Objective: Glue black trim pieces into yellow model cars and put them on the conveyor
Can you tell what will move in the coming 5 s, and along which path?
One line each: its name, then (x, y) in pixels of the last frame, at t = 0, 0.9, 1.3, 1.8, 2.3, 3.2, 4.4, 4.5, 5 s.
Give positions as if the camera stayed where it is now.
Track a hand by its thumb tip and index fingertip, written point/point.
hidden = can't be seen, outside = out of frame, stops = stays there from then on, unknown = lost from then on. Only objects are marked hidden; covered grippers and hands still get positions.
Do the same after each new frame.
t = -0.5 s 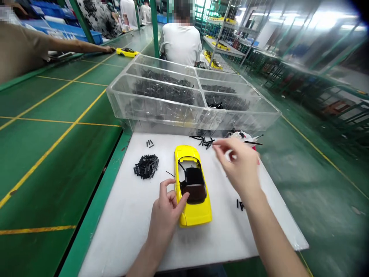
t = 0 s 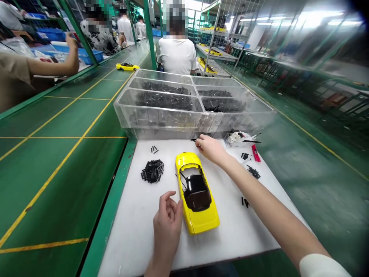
yellow model car: (196, 191) (198, 190) (198, 190) (197, 190) (197, 190) (194, 206) stops
white glue bottle: hidden (223, 160) (223, 160) (223, 160) (227, 163) (237, 171) (226, 173) stops
left hand: (180, 201)/(176, 196) (182, 208)/(179, 200) (193, 207)/(184, 195) (194, 207)/(184, 194) (193, 209)/(184, 195) (191, 256)/(176, 208) (195, 247)/(181, 207) stops
right hand: (201, 147)/(199, 149) (213, 211)/(208, 213) (219, 215)/(210, 211) (218, 191)/(211, 192) (225, 160)/(226, 156) (226, 164)/(235, 177) (216, 167)/(227, 183) stops

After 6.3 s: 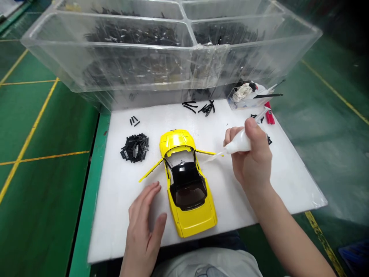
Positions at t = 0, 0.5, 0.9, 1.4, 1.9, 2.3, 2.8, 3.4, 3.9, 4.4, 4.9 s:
white glue bottle: (239, 143) (164, 165) (158, 169) (162, 173) (160, 176) (185, 149) (200, 119) (219, 123) stops
crumpled white cloth: (243, 92) (243, 92) (243, 92) (243, 92) (243, 92) (243, 92) (243, 92) (243, 92) (243, 92) (243, 89) (264, 168)
left hand: (163, 208)/(160, 186) (163, 196)/(143, 177) (163, 197)/(145, 177) (162, 197)/(145, 177) (162, 197)/(147, 177) (162, 197)/(146, 177) (162, 196)/(147, 178) (158, 193)/(154, 181) (154, 194)/(154, 184) (153, 192)/(154, 184) (143, 255)/(150, 213)
right hand: (244, 120)/(245, 147) (155, 156)/(174, 174) (153, 160)/(169, 178) (158, 164)/(172, 183) (153, 167)/(170, 185) (182, 134)/(201, 157) (203, 119)/(200, 122) (209, 129)/(214, 120) (297, 75)/(284, 78) (252, 77)/(248, 79) (280, 147)/(303, 146)

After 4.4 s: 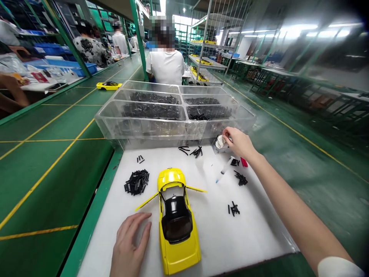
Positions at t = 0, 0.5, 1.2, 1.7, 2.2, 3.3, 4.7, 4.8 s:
crumpled white cloth: (221, 142) (227, 197) (162, 211) (161, 217) (159, 220) (161, 215) (228, 161) (228, 161)
left hand: (149, 223)/(150, 217) (143, 261)/(148, 234) (156, 207)/(160, 206) (157, 213)/(163, 209) (149, 217)/(161, 213) (153, 214)/(161, 201) (176, 259)/(183, 254) (172, 259)/(175, 259)
right hand: (224, 137)/(222, 137) (223, 184)/(228, 183) (185, 249)/(178, 253) (190, 239)/(184, 244) (190, 237)/(184, 241) (190, 233)/(183, 240) (237, 164)/(239, 155) (239, 179)/(237, 177)

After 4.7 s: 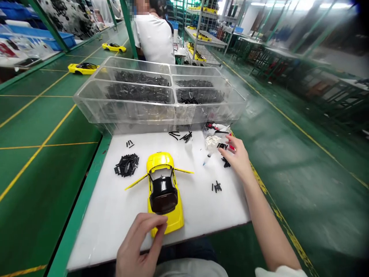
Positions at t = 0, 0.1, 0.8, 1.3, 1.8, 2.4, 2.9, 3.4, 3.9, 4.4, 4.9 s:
small black trim piece: hidden (224, 160) (204, 231) (182, 187) (174, 180) (174, 179) (175, 181) hidden hidden hidden hidden
left hand: (157, 225)/(164, 221) (154, 226)/(157, 225) (199, 233)/(208, 253) (157, 213)/(162, 210) (135, 195)/(136, 193) (134, 195)/(137, 192) (134, 196)/(138, 194) (173, 176)/(178, 174) (174, 174)/(181, 171) (116, 170)/(117, 173) (120, 172)/(119, 170)
right hand: (221, 148)/(225, 140) (222, 161)/(221, 159) (205, 234)/(209, 229) (181, 189)/(181, 185) (176, 181)/(173, 181) (175, 180)/(171, 180) (177, 183)/(172, 185) (181, 187)/(174, 187) (182, 186)/(175, 184) (185, 176)/(185, 185) (190, 172)/(189, 180)

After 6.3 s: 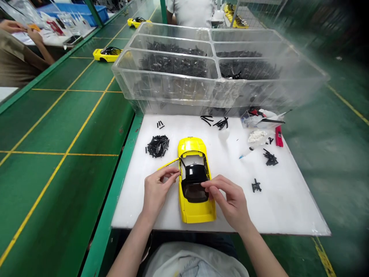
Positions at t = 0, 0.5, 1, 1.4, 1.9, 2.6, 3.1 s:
left hand: (178, 173)/(178, 173) (182, 171)/(182, 172) (181, 172)/(182, 169) (182, 173)/(182, 171) (180, 173)/(177, 168) (179, 171)/(176, 168) (158, 176)/(158, 167)
right hand: (210, 188)/(201, 187) (213, 187)/(205, 188) (213, 189)/(205, 189) (214, 180)/(205, 182) (184, 166)/(176, 165) unknown

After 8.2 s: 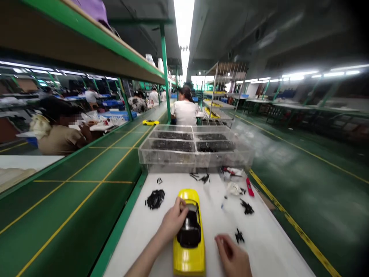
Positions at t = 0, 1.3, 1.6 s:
white glue bottle: (208, 189) (221, 190) (224, 202)
left hand: (187, 211)/(186, 210) (189, 275)/(179, 231) outside/(178, 234)
right hand: (217, 234)/(214, 241) (218, 189)/(220, 194) (213, 195)/(224, 208)

